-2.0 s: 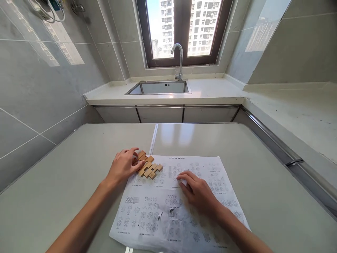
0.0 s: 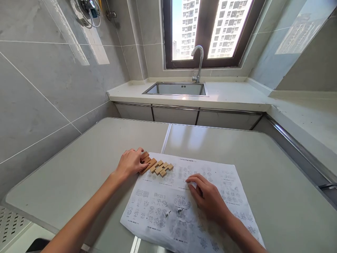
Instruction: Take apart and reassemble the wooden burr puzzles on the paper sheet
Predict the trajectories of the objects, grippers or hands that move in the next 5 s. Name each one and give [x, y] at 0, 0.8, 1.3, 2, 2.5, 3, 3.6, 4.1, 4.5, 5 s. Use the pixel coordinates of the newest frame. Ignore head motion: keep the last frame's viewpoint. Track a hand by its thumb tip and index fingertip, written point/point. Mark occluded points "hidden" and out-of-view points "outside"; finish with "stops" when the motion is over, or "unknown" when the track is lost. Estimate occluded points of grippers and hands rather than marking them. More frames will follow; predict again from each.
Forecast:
brown wooden puzzle slat with side notch: [144, 155] [146, 153] [138, 164] [147, 201] [152, 211] [151, 213] [152, 210] [153, 207] [155, 211] [156, 221]
brown wooden puzzle slat with closed slot: [148, 166] [150, 166] [143, 176] [155, 214] [157, 227] [155, 232] [155, 232] [155, 232] [155, 232] [158, 246]
brown wooden puzzle slat with side notch: [146, 160] [148, 154] [137, 173] outside hidden hidden hidden hidden hidden hidden
left hand: [147, 163]/[145, 154] [148, 163]/[145, 158] [143, 174]/[139, 164] [150, 212]/[149, 195] [157, 220]/[156, 204] [149, 211]/[152, 198] [149, 210]/[152, 197] [149, 203]/[147, 202] [153, 207]/[148, 208] [156, 218]/[151, 220]
right hand: [191, 185]/[187, 185] [191, 183]/[186, 183] [193, 185]/[189, 187] [201, 244]/[196, 236] [206, 252]/[200, 244] outside/[201, 244] outside/[201, 247] outside/[202, 247] outside/[199, 239] [154, 252]/[164, 231]

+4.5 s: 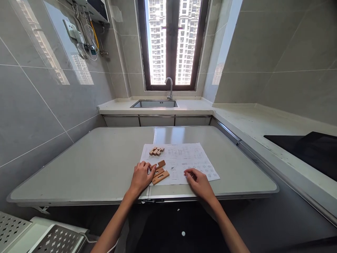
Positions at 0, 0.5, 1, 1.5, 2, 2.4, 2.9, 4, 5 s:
brown wooden puzzle slat with side notch: [158, 166] [159, 167] [160, 166] [171, 168] [178, 170] stops
brown wooden puzzle slat with closed slot: [161, 177] [163, 182] [163, 184] [183, 166] [187, 164] stops
left hand: [156, 166]/[152, 171] [159, 169]/[155, 175] [158, 167]/[156, 173] [166, 170]/[165, 177] [174, 170]/[172, 178] stops
right hand: [187, 173]/[184, 174] [161, 186]/[165, 174] [162, 188]/[167, 182] [185, 169]/[184, 174] [189, 169]/[185, 164] [188, 171]/[185, 164] [187, 172]/[184, 162] [188, 174]/[184, 160] [188, 173]/[183, 159]

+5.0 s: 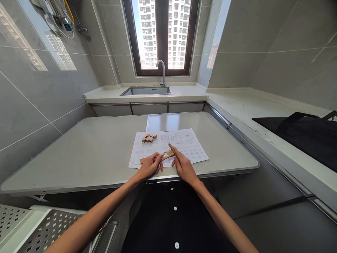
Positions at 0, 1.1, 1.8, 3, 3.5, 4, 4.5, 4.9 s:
brown wooden puzzle slat with closed slot: [173, 149] [173, 151] [173, 150] [171, 149] [168, 147] [167, 148] [162, 153] [164, 156]
right hand: [176, 158]/[172, 145] [175, 158]/[172, 145] [176, 154]/[170, 148] [173, 153]/[168, 148] [170, 151]/[166, 145] [168, 152]/[166, 149] [163, 155]/[162, 156] [170, 151]/[163, 156]

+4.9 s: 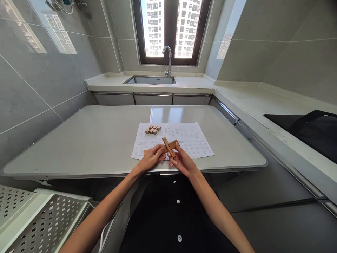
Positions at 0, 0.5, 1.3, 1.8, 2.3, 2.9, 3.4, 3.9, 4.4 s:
brown wooden puzzle slat with side notch: [168, 147] [171, 149] [171, 149] [170, 149] [170, 147] [175, 144] [182, 143] [178, 148] [182, 145]
brown wooden puzzle slat with closed slot: [169, 148] [172, 149] [174, 147] [172, 147] [171, 146] [178, 144] [185, 143] [179, 147] [184, 148]
brown wooden puzzle slat with side notch: [146, 152] [146, 152] [146, 152] [146, 152] [146, 152] [151, 151] [155, 150] [159, 149] [177, 145]
left hand: [165, 148]/[168, 151] [167, 149]/[169, 155] [167, 148]/[169, 153] [166, 147]/[168, 152] [165, 146]/[166, 151] [161, 143]/[163, 144] [153, 151]/[149, 150] [156, 146]/[153, 147] [175, 134]/[173, 139]
right hand: [175, 143]/[167, 147] [178, 143]/[169, 146] [174, 149]/[172, 149] [172, 149]/[171, 148] [170, 147]/[169, 147] [179, 146]/[176, 144] [186, 141]/[183, 144] [183, 143]/[178, 148] [186, 142]/[181, 147]

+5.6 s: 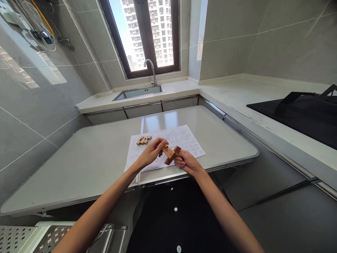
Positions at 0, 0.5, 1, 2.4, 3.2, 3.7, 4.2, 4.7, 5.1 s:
brown wooden puzzle slat with side notch: [173, 155] [173, 155] [172, 156] [173, 146] [171, 150] [172, 150] [173, 150] [172, 151] [171, 152]
brown wooden puzzle slat with closed slot: [175, 155] [176, 155] [176, 156] [171, 146] [174, 156] [175, 157] [175, 155] [174, 153] [173, 153]
left hand: [167, 141]/[168, 146] [167, 142]/[168, 146] [168, 144]/[169, 147] [169, 151]/[166, 160] [170, 154]/[169, 162] [171, 154]/[170, 162] [171, 154]/[170, 159] [179, 162]/[167, 155] [177, 162]/[169, 155]
right hand: [174, 148]/[177, 157] [174, 149]/[175, 156] [174, 150]/[176, 157] [180, 142]/[173, 148] [175, 147]/[169, 149] stops

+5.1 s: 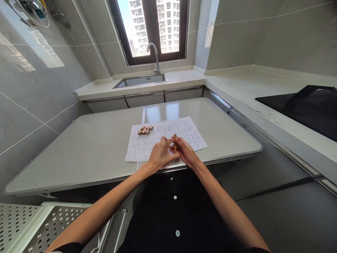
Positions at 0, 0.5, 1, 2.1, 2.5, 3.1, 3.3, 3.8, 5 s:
brown wooden puzzle slat with side notch: [172, 143] [173, 143] [172, 142] [177, 135] [187, 121] [185, 120] [185, 121] [186, 125] [184, 123]
brown wooden puzzle slat with closed slot: [175, 143] [176, 145] [173, 141] [176, 135] [185, 120] [183, 119] [183, 120] [185, 123] [184, 123]
brown wooden puzzle slat with side notch: [170, 143] [171, 144] [170, 142] [174, 135] [188, 121] [186, 121] [186, 121] [187, 126] [185, 124]
left hand: [178, 152]/[170, 146] [173, 144]/[172, 145] [168, 138]/[168, 143] [142, 136]/[145, 136] [131, 141]/[133, 143] [133, 142]/[133, 145] [133, 143]/[133, 145] [133, 146]/[133, 149] [144, 136]/[136, 129]
right hand: [177, 137]/[172, 139] [178, 137]/[173, 139] [174, 140]/[170, 141] [174, 136]/[177, 130] [180, 124]/[189, 117] [178, 124]/[187, 116] [179, 125]/[187, 117] [180, 129]/[188, 121] [165, 151]/[163, 146]

